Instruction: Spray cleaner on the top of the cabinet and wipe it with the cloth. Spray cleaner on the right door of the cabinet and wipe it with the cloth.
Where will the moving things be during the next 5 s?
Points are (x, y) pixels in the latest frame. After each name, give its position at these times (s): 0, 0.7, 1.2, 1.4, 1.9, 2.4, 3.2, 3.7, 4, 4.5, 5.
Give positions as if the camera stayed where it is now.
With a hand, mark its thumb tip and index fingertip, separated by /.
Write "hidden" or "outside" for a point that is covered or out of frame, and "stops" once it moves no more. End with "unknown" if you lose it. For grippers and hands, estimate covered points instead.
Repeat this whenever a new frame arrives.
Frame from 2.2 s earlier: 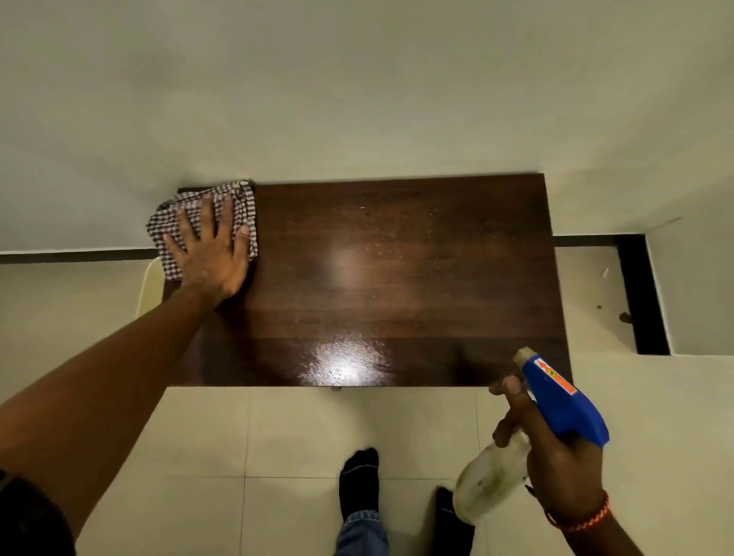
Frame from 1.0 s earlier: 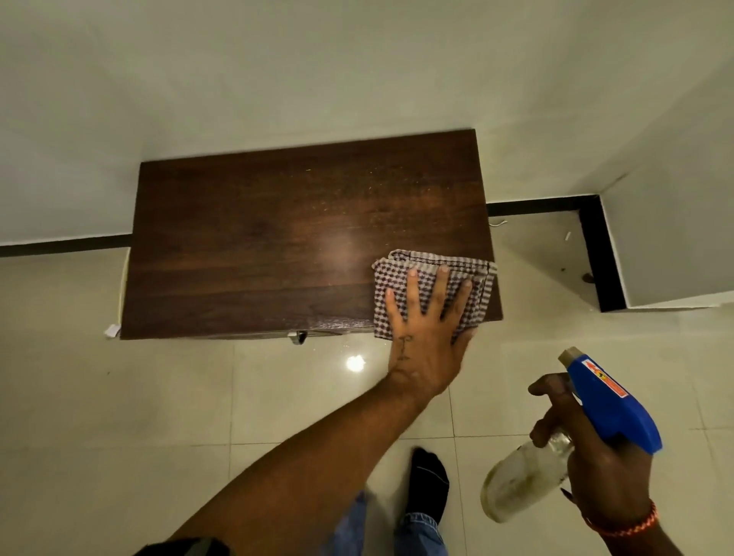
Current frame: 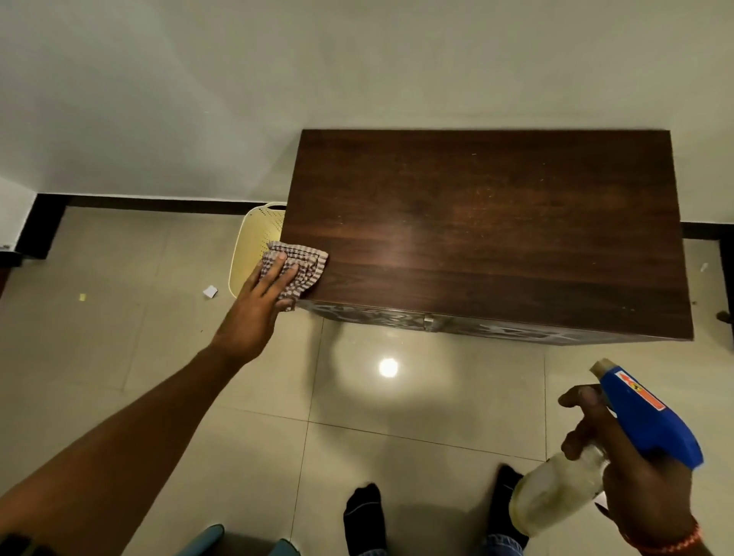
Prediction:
checkered cloth: (294, 268) (308, 367) (459, 392) (479, 393) (446, 422) (441, 415) (456, 417) (466, 419) (470, 415) (505, 414) (581, 323)
spray bottle with blue head: (591, 456) (631, 522) (590, 475) (582, 456) (594, 462) (584, 443) (559, 448) (560, 451) (590, 457) (655, 480) (642, 468)
left hand: (279, 293)/(285, 262) (226, 377)/(290, 341) (427, 400)/(445, 378) (457, 407)/(463, 375) (440, 461)/(426, 395) (435, 441)/(425, 392) (453, 445)/(440, 390) (464, 447)/(450, 392) (467, 438)/(456, 389) (540, 427)/(513, 399) (628, 347)/(616, 316)
right hand: (589, 403)/(592, 367) (637, 457)/(642, 419) (603, 428)/(617, 421) (604, 425)/(602, 416) (636, 430)/(622, 428) (622, 406)/(614, 416) (585, 400)/(581, 417) (585, 405)/(581, 420) (631, 417)/(624, 433) (657, 433)/(654, 428) (650, 435)/(647, 425)

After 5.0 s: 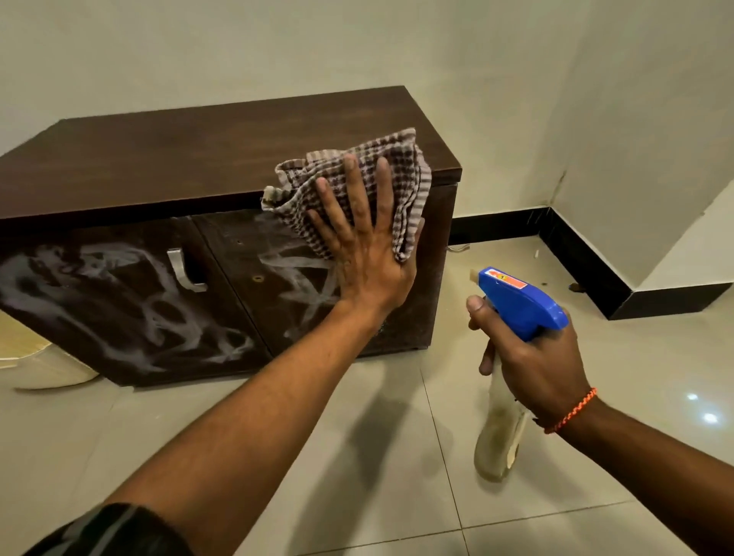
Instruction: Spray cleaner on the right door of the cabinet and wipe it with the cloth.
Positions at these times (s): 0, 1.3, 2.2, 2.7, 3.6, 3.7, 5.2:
checkered cloth: (350, 193) (429, 272) (410, 212) (418, 318) (375, 400) (313, 402) (216, 402)
spray bottle with blue head: (505, 376) (507, 364) (518, 367) (497, 361) (405, 340) (376, 346) (406, 464)
left hand: (418, 215)/(377, 166) (447, 301)/(438, 256) (427, 249)/(421, 198) (432, 341)/(434, 304) (324, 380)/(368, 378) (270, 397)/(311, 381) (173, 410)/(204, 371)
right hand: (477, 301)/(484, 310) (495, 306)/(496, 304) (508, 304)/(510, 309) (483, 303)/(485, 303) (391, 254)/(388, 265) (356, 254)/(362, 268) (378, 382)/(386, 386)

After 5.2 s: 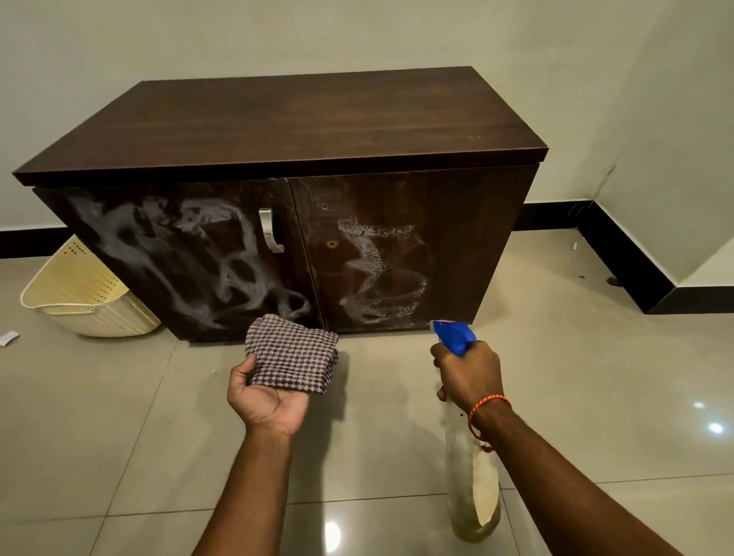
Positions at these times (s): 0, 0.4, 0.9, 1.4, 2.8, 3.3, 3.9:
checkered cloth: (291, 354) (290, 353) (288, 354) (304, 351) (387, 211) (331, 206) (327, 260)
spray bottle with blue head: (462, 424) (429, 367) (436, 400) (448, 404) (486, 362) (479, 362) (478, 364)
left hand: (262, 356)/(276, 328) (261, 353)/(276, 326) (260, 353)/(276, 328) (287, 351)/(295, 327) (414, 233)/(408, 186) (388, 216)/(343, 178) (366, 278)/(351, 238)
right hand: (437, 349)/(443, 354) (406, 284)/(416, 299) (407, 324)/(411, 331) (425, 333)/(434, 334) (471, 299)/(479, 297) (466, 295)/(476, 297) (464, 303)/(472, 306)

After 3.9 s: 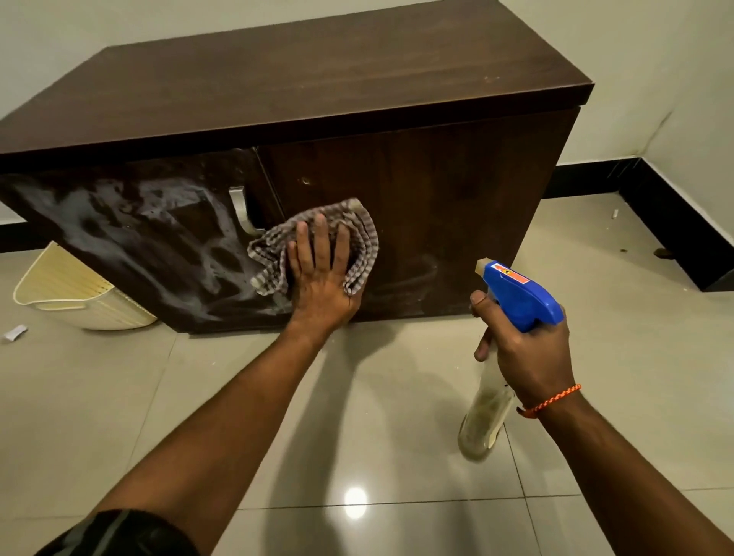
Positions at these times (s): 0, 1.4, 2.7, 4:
checkered cloth: (318, 244) (356, 276) (447, 230) (324, 156)
spray bottle with blue head: (495, 367) (561, 361) (554, 344) (515, 337)
left hand: (365, 262)/(341, 217) (378, 241)/(336, 268) (455, 256)/(482, 240) (395, 165)/(338, 127)
right hand: (478, 292)/(488, 296) (562, 288)/(562, 289) (559, 274)/(559, 276) (513, 269)/(514, 275)

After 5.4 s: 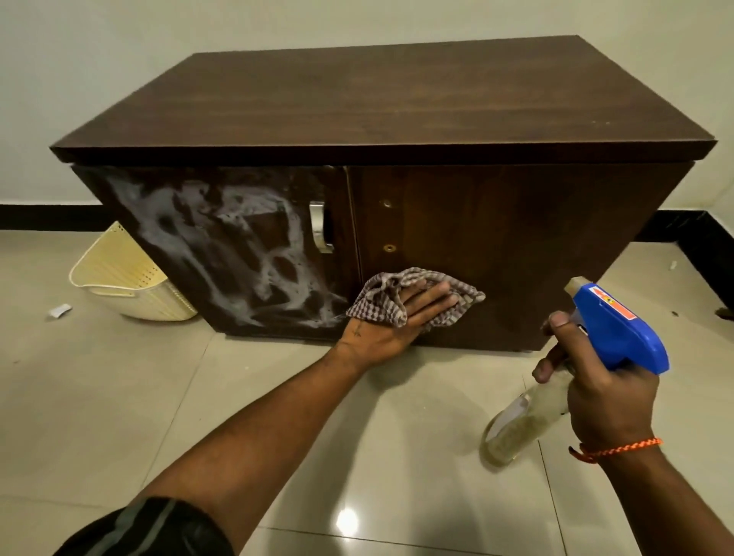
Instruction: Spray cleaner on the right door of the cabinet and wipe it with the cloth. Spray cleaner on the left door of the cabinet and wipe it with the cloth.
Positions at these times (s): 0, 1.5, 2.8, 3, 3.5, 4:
checkered cloth: (413, 297) (278, 389) (189, 409) (196, 407) (143, 246) (300, 229)
spray bottle with blue head: (559, 381) (404, 363) (347, 437) (354, 443) (366, 410) (408, 423)
left hand: (421, 317)/(451, 290) (213, 380)/(268, 351) (126, 422)/(179, 382) (128, 420)/(185, 382) (188, 230)/(187, 219) (356, 257)/(323, 200)
right hand: (560, 317)/(561, 318) (384, 279)/(392, 300) (324, 335)/(340, 348) (335, 340)/(348, 355) (351, 317)/(363, 330) (396, 330)/(406, 341)

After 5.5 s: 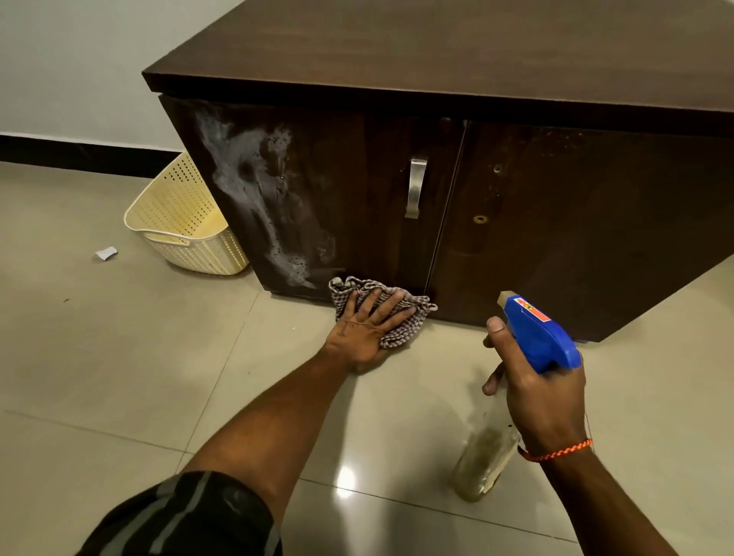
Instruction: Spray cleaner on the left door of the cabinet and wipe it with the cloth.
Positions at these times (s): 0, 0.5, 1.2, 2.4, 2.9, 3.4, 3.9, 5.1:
checkered cloth: (382, 310) (365, 186) (416, 179) (362, 243) (371, 199) (378, 162) (390, 250) (380, 230)
spray bottle with blue head: (502, 401) (513, 393) (502, 388) (487, 380) (483, 386) (479, 384) (482, 377) (469, 369)
left hand: (400, 338)/(411, 299) (430, 199)/(387, 144) (446, 208)/(455, 166) (405, 265)/(383, 215) (423, 231)/(394, 176) (438, 195)/(402, 136) (416, 283)/(421, 233) (406, 259)/(404, 204)
right hand: (497, 324)/(503, 332) (511, 317)/(514, 322) (501, 315)/(507, 313) (486, 310)/(489, 310) (481, 312)/(481, 312) (476, 301)/(480, 288) (481, 300)/(483, 302) (465, 299)/(465, 304)

